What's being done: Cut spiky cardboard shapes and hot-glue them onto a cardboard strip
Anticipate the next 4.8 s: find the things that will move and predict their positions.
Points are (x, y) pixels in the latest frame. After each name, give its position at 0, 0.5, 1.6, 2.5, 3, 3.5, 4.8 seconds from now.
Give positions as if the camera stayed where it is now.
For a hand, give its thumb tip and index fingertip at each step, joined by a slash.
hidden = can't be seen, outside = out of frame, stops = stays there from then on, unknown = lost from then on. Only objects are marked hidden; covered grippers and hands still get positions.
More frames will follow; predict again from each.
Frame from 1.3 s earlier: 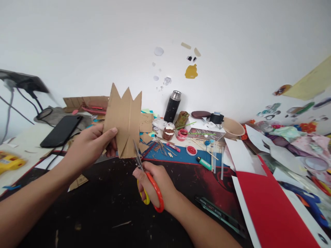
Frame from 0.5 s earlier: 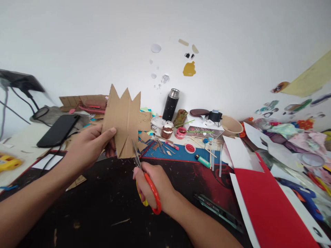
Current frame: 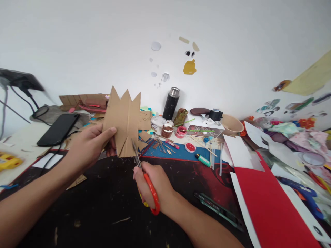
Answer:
left hand: (118, 129)/(112, 143) (120, 128)/(112, 144) (119, 129)/(112, 146) (122, 128)/(113, 144) (123, 130)/(111, 144) (122, 130)/(112, 145) (128, 132)/(117, 149)
right hand: (132, 168)/(137, 181) (124, 176)/(132, 180) (123, 176)/(135, 180) (129, 174)/(136, 180) (113, 193)/(129, 181) (110, 202)/(126, 180) (128, 176)/(140, 183)

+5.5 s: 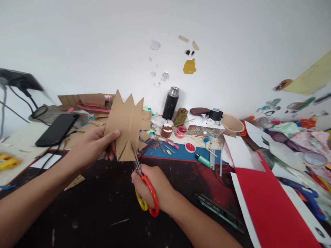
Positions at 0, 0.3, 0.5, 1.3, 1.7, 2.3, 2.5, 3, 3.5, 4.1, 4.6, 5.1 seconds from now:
right hand: (130, 176)/(134, 184) (122, 182)/(130, 186) (112, 194)/(128, 185) (113, 192)/(127, 181) (115, 187)/(128, 185) (123, 179)/(133, 183) (126, 176)/(135, 182) (130, 175)/(139, 183) (131, 175)/(139, 183) (119, 185)/(130, 185) (112, 193)/(128, 183) (106, 205)/(127, 184)

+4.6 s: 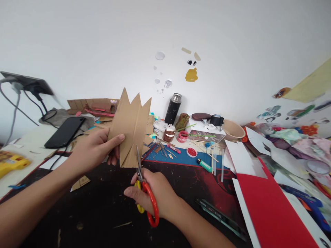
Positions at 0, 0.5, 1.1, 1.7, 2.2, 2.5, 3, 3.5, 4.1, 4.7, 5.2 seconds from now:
right hand: (117, 195)/(131, 186) (111, 207)/(130, 187) (113, 207)/(130, 186) (125, 182)/(135, 184) (132, 177)/(141, 186) (133, 178)/(140, 187) (133, 179)/(141, 188) (131, 180)/(136, 188) (117, 196)/(132, 185) (120, 192)/(130, 186) (124, 187)/(132, 189)

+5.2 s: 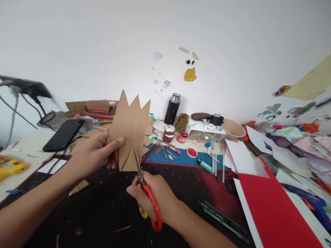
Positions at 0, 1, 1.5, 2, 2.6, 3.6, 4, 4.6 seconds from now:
right hand: (123, 190)/(132, 192) (134, 179)/(144, 189) (133, 181)/(141, 190) (119, 190)/(132, 190) (118, 195)/(129, 188) (116, 198)/(129, 188) (120, 192)/(132, 192) (121, 190)/(134, 189)

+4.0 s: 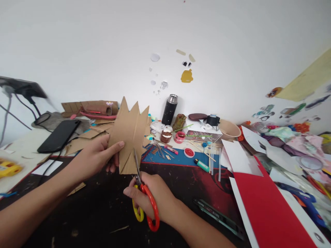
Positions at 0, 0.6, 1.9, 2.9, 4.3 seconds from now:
right hand: (117, 193)/(129, 193) (118, 190)/(131, 190) (131, 180)/(137, 191) (132, 180)/(138, 190) (125, 186)/(132, 190)

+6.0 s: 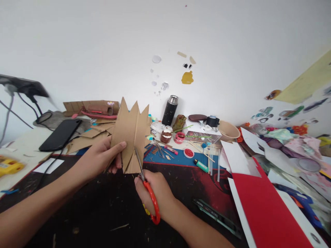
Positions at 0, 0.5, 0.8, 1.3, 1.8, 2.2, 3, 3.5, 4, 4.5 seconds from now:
right hand: (134, 180)/(142, 188) (134, 181)/(142, 188) (134, 181)/(141, 188) (133, 181)/(141, 188) (126, 186)/(132, 190) (121, 192)/(130, 187) (120, 187)/(133, 189) (128, 181)/(136, 188) (131, 179)/(139, 189) (131, 178)/(138, 189)

